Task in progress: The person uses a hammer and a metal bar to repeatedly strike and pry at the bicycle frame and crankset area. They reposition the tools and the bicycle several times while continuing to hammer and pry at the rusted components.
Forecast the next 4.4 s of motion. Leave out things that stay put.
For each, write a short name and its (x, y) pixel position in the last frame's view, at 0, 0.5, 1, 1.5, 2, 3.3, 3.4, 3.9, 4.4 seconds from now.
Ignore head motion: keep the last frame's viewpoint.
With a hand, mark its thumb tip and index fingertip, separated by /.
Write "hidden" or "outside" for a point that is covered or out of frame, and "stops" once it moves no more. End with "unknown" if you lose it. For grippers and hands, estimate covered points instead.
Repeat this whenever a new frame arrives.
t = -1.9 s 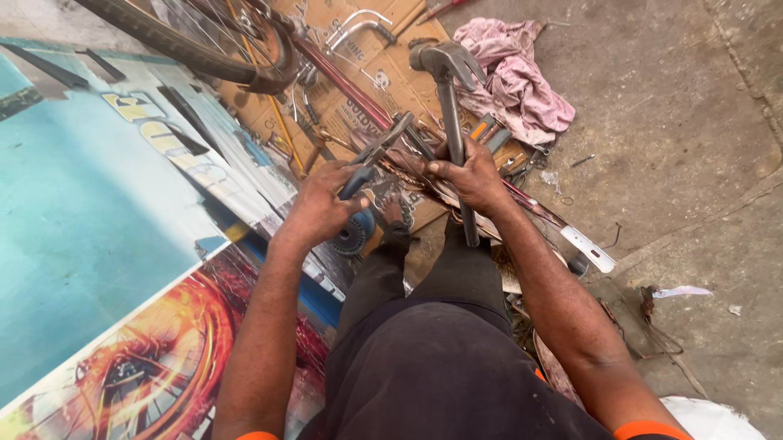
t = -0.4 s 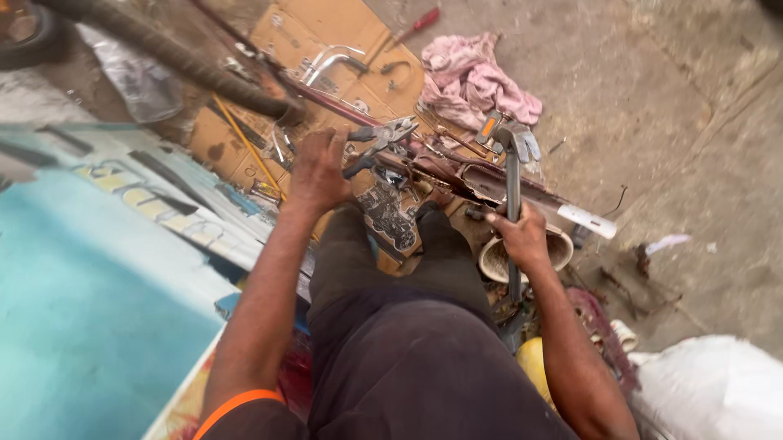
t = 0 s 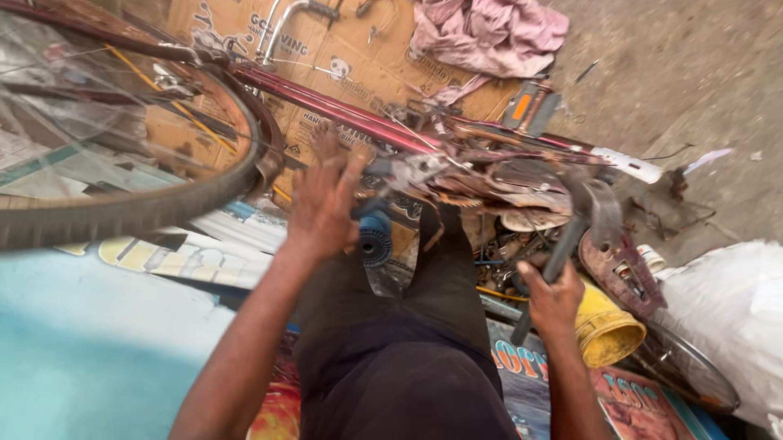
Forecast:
claw hammer: (573, 238) (580, 209) (586, 190) (519, 178) (504, 174) (608, 209) (578, 224) (607, 245) (538, 247)
blue-handled pliers: (398, 178) (400, 177) (424, 169) (436, 172) (422, 172) (424, 163) (434, 179) (432, 163) (439, 171)
left hand: (348, 211)/(362, 151) (355, 225)/(365, 154) (387, 226)/(384, 159) (407, 208)/(396, 155) (392, 204)/(392, 153) (383, 224)/(386, 143) (377, 224)/(398, 150) (382, 167)/(424, 123) (377, 192)/(424, 130)
right hand: (524, 262)/(537, 260) (523, 248)/(537, 246) (542, 238)/(560, 219) (522, 231)/(544, 168) (511, 214)/(530, 145) (585, 271)/(623, 223) (567, 287)/(596, 236) (571, 298)/(621, 253) (511, 306)/(549, 263)

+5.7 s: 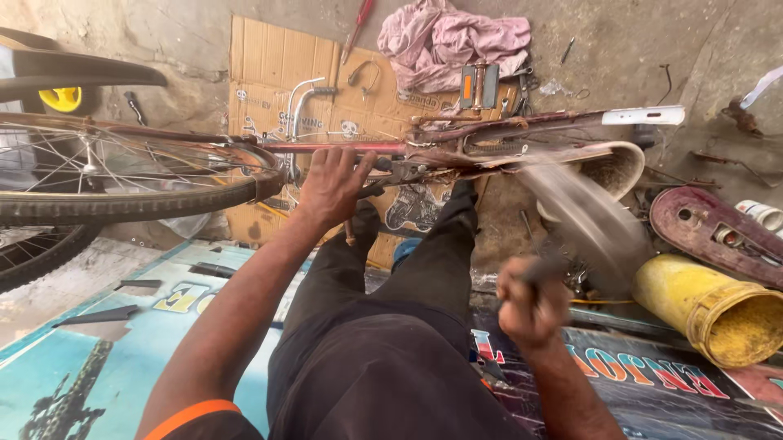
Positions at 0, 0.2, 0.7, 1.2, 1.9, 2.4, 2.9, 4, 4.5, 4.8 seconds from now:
claw hammer: (573, 232) (445, 206) (487, 251) (480, 250) (481, 208) (478, 215) (487, 209) (506, 87) (451, 122) (460, 125)
metal punch bar: hidden hidden hidden hidden hidden hidden hidden (431, 125) (433, 149) (433, 140)
left hand: (348, 186)/(368, 151) (352, 188)/(367, 156) (351, 193)/(369, 153) (357, 205)/(368, 158) (358, 207)/(365, 161) (359, 209)/(362, 162) (371, 209)/(365, 166) (390, 221)/(374, 203) (415, 227)/(399, 203) (378, 198)/(363, 167)
right hand: (505, 274)/(509, 250) (446, 233)/(458, 208) (481, 283)/(492, 265) (488, 270)/(503, 263) (489, 222)/(500, 205) (495, 217)/(512, 216) (501, 221)/(520, 211) (490, 144)/(482, 119) (452, 162)/(453, 142) (444, 164)/(451, 151)

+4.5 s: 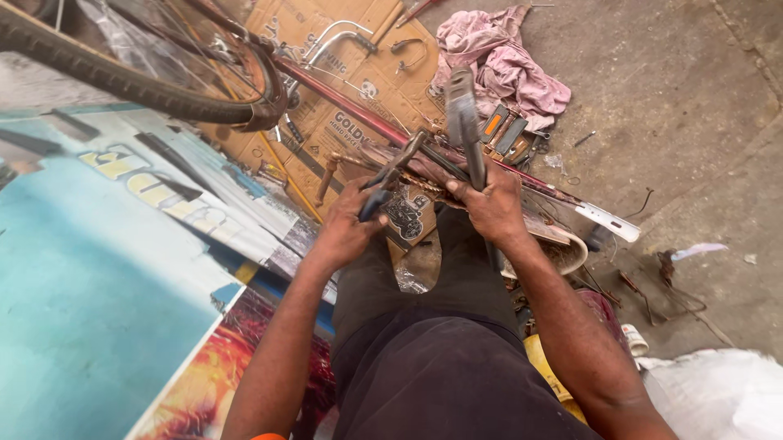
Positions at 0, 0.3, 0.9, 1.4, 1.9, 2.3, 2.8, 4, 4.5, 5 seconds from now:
claw hammer: (472, 149) (478, 155) (475, 154) (481, 169) (528, 224) (527, 235) (503, 182) (475, 109) (527, 101) (536, 97)
blue-handled pliers: (389, 175) (391, 152) (382, 160) (364, 163) (374, 168) (354, 152) (358, 142) (371, 146) (371, 153) (372, 157)
metal punch bar: (443, 163) (447, 155) (432, 168) (432, 175) hidden hidden hidden hidden hidden hidden
left hand: (387, 222)/(385, 192) (369, 177)/(371, 140) (352, 184)/(369, 156) (329, 203)/(326, 142) (336, 202)/(345, 153) (324, 170)/(332, 130) (328, 166)/(341, 124) (332, 165)/(350, 129) (336, 170)/(352, 136) (334, 170)/(353, 139)
right hand: (452, 184)/(463, 167) (444, 182)/(456, 172) (441, 183)/(449, 186) (448, 186)/(453, 179) (494, 243)/(497, 236) (498, 259)/(506, 252) (486, 230)/(500, 189) (482, 170)/(500, 111) (506, 161)/(522, 121) (534, 168)/(525, 175)

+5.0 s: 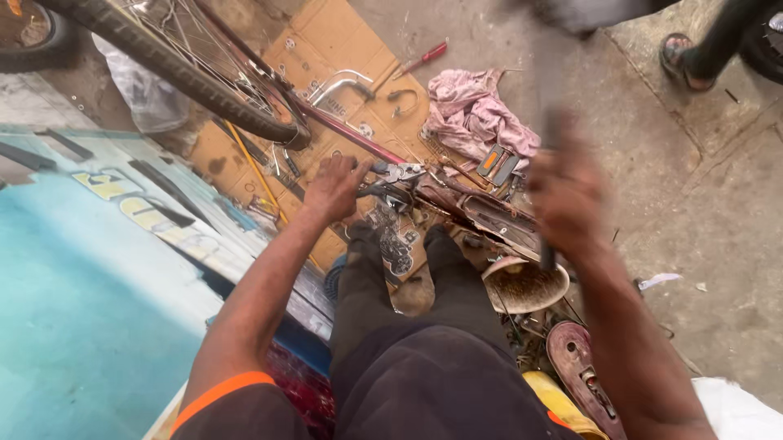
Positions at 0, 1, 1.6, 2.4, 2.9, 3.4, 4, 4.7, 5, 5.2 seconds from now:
claw hammer: (551, 110) (569, 122) (491, 165) (509, 238) (485, 231) (499, 238) (494, 244) (461, 195) (627, 253) (454, 216)
blue-handled pliers: (387, 177) (396, 176) (371, 121) (406, 168) (408, 173) (398, 178) (404, 185) (399, 184) (402, 182) (394, 188)
metal punch bar: hidden hidden (403, 90) (437, 143) (448, 165) hidden hidden hidden hidden hidden
left hand: (351, 189)/(370, 161) (370, 175)/(385, 159) (384, 152)/(358, 114) (402, 181)/(375, 159) (372, 196)/(381, 147) (348, 182)/(380, 150) (359, 213)/(377, 166) (365, 202)/(379, 164) stops
right hand: (550, 170)/(544, 175) (557, 172)/(563, 151) (472, 197)/(486, 195) (468, 268)/(487, 263) (459, 260)/(480, 254) (472, 272)/(493, 271) (471, 280)/(491, 276) (471, 222)/(482, 203) (613, 233)/(636, 204) (467, 238)/(472, 213)

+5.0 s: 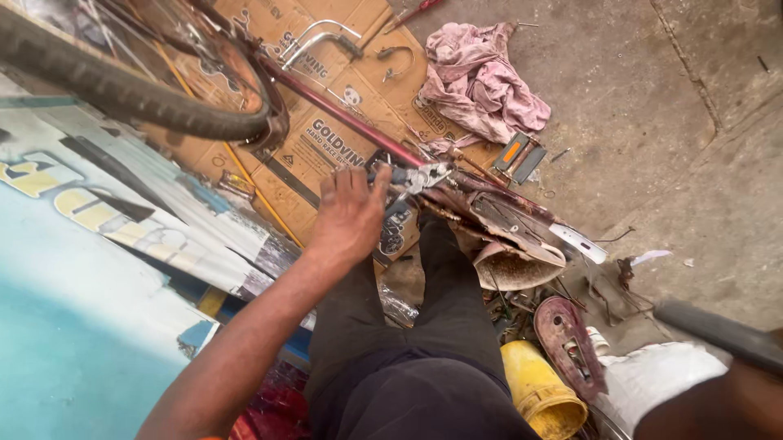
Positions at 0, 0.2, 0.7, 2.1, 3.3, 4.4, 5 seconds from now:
claw hammer: (728, 336) (468, 220) (539, 226) (523, 218) (701, 168) (553, 180) (524, 222)
blue-handled pliers: (410, 183) (397, 186) (387, 154) (410, 189) (399, 191) (337, 116) (354, 125)
metal punch bar: hidden hidden hidden hidden hidden (370, 53) (380, 73)
left hand: (367, 207)/(378, 168) (367, 200)/(378, 163) (351, 198)/(357, 139) (360, 223)/(379, 170) (349, 213)/(374, 174) (380, 145)/(342, 98) (392, 153)/(342, 125)
right hand: (709, 306)/(745, 269) (484, 250)/(490, 217) (516, 285)/(551, 237) (511, 271)/(536, 228) (644, 255)/(639, 251) (514, 211)/(527, 211) (479, 264)/(497, 255)

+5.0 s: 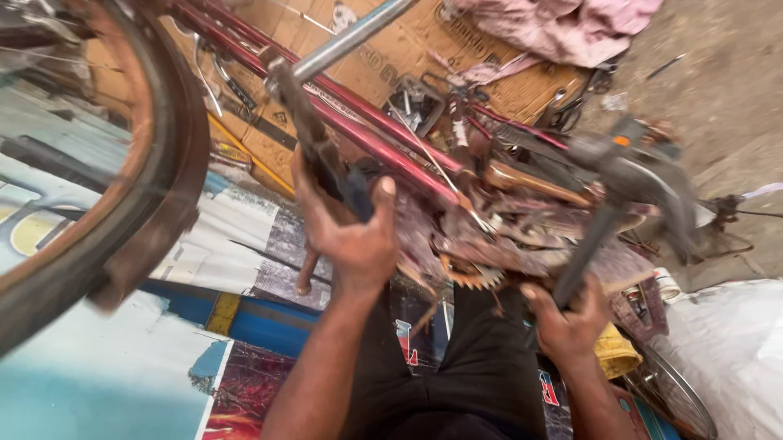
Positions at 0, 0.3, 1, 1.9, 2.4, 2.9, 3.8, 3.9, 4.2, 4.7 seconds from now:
claw hammer: (602, 226) (645, 254) (552, 197) outside outside outside outside outside outside hidden
blue-handled pliers: (318, 144) (343, 175) (311, 121) (557, 439) outside outside outside outside outside outside
metal punch bar: (349, 37) (409, 83) (362, 10) outside outside outside outside outside outside outside
left hand: (388, 180)/(298, 147) (397, 201)/(312, 167) (379, 166)/(288, 136) outside/(534, 436) outside outside outside outside outside outside
right hand: (528, 285)/(556, 271) (539, 303)/(568, 297) (507, 258)/(533, 255) outside outside outside outside outside outside outside

